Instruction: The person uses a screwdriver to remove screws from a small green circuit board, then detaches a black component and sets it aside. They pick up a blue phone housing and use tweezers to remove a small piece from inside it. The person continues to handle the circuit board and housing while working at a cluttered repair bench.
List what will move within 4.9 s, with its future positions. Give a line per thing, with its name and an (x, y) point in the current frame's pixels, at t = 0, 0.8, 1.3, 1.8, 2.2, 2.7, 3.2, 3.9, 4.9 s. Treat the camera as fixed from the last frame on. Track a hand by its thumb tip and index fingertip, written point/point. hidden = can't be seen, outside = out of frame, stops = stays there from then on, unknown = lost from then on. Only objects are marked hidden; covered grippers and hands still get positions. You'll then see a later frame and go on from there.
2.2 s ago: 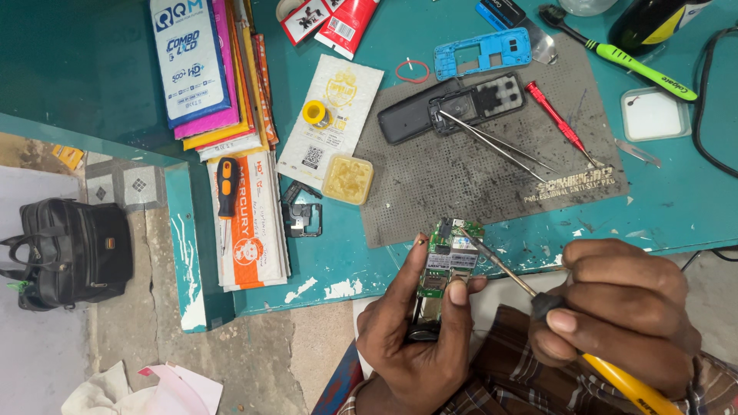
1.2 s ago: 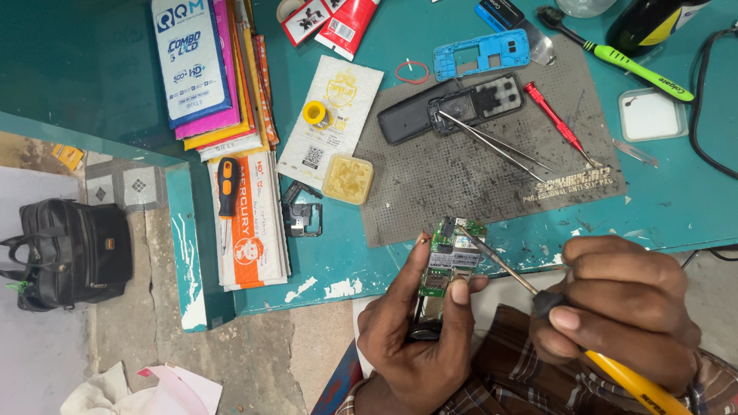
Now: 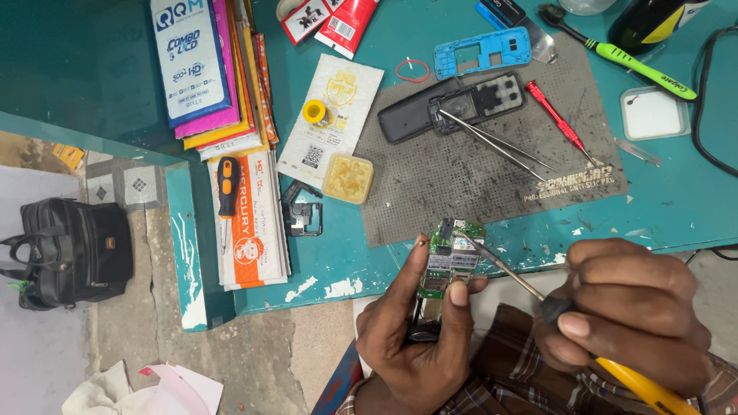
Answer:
right hand: (537, 319)/(582, 318) (526, 319)/(567, 311) (531, 318)/(574, 312) (527, 328)/(566, 316) (527, 332)/(564, 316) (524, 333)/(561, 317) (540, 330)/(580, 318) (541, 310)/(575, 311) (543, 336)/(584, 321)

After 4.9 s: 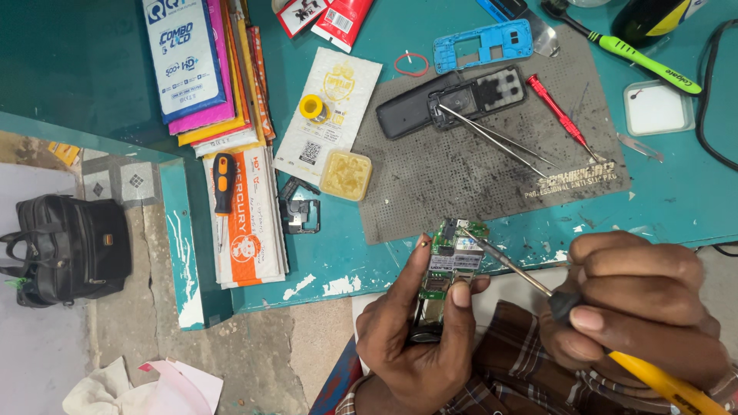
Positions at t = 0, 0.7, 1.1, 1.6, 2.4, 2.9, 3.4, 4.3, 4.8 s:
right hand: (549, 330)/(592, 315) (548, 320)/(579, 306) (550, 327)/(586, 317) (548, 319)/(577, 299) (538, 322)/(576, 305) (545, 313)/(586, 304) (546, 320)/(586, 308) (547, 333)/(578, 310) (549, 334)/(580, 307)

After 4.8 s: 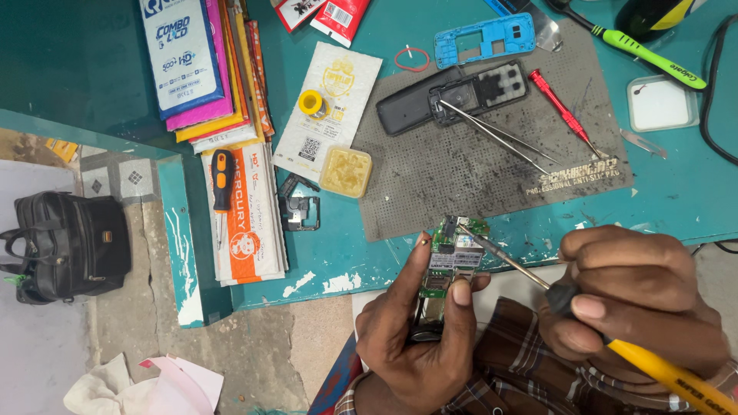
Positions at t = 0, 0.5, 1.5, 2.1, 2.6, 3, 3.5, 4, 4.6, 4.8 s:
yellow-handled soldering iron: (562, 297) (566, 309) (555, 308) (555, 312) (554, 316) (553, 315) (551, 315) (548, 316) (549, 314) (564, 324)
right hand: (556, 325)/(588, 298) (551, 320)/(592, 308) (535, 308)/(572, 308) (535, 317)/(572, 308) (527, 325)/(571, 316) (532, 324)/(568, 314) (530, 325)/(568, 314) (525, 324)/(567, 314) (527, 320)/(569, 313) (549, 328)/(587, 324)

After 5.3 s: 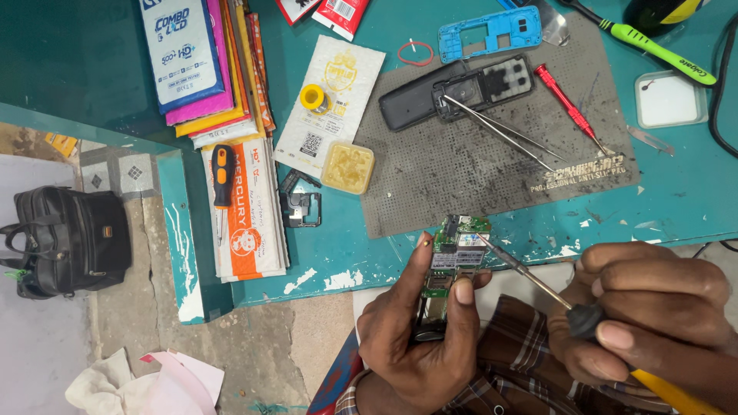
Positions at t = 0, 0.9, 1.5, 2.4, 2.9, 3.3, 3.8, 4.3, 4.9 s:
green phone circuit board: (450, 271) (448, 274) (433, 274) (443, 275) stops
yellow-handled soldering iron: (585, 320) (591, 319) (601, 318) (567, 312) (564, 315) (561, 315) (565, 318) (565, 315) (561, 313)
left hand: (462, 279)/(425, 234) (460, 282)/(425, 234) (447, 282)/(411, 235) (454, 282)/(420, 239) (455, 282)/(421, 239) stops
right hand: (589, 339)/(619, 326) (600, 321)/(631, 326) (622, 328)/(614, 328) (568, 323)/(599, 311) (553, 321)/(591, 312) (547, 322)/(588, 317) (548, 329)/(586, 315) stops

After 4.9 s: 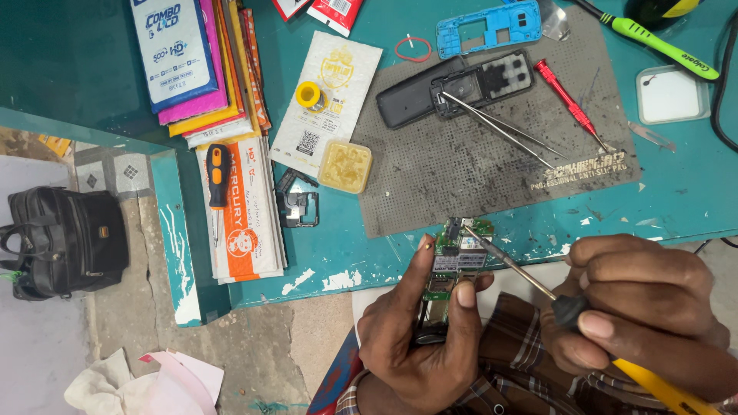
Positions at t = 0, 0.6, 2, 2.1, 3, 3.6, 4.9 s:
green phone circuit board: (451, 274) (451, 275) (469, 292) (468, 291) (469, 294) stops
yellow-handled soldering iron: (570, 311) (596, 321) (608, 324) (606, 324) (604, 326) (601, 328) (600, 334)
left hand: (464, 285)/(428, 235) (462, 284)/(426, 235) (478, 299)/(451, 251) (477, 300)/(451, 252) (479, 304)/(451, 251) stops
right hand: (554, 331)/(595, 313) (604, 337)/(623, 320) (605, 353)/(630, 328) (605, 353)/(629, 328) (596, 357)/(626, 332) (592, 357)/(620, 332) (579, 360)/(616, 335)

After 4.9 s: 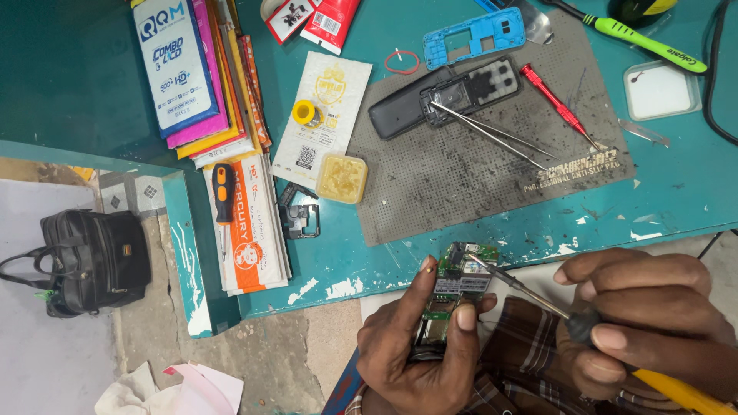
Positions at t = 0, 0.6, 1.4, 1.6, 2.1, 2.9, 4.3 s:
green phone circuit board: (454, 295) (456, 298) (455, 298) (455, 299) (456, 299) (442, 295) (444, 222)
yellow-handled soldering iron: (582, 325) (587, 329) (587, 329) (585, 329) (583, 329) (686, 334) (703, 226)
left hand: (465, 305)/(434, 254) (467, 307)/(436, 256) (464, 309)/(433, 258) (467, 310)/(433, 258) (467, 310)/(434, 258) (449, 305)/(416, 253) (448, 227)/(440, 224)
right hand: (564, 352)/(595, 325) (569, 352)/(602, 326) (571, 352)/(606, 332) (567, 352)/(600, 328) (564, 350)/(598, 326) (691, 309)/(666, 307) (732, 236)/(724, 225)

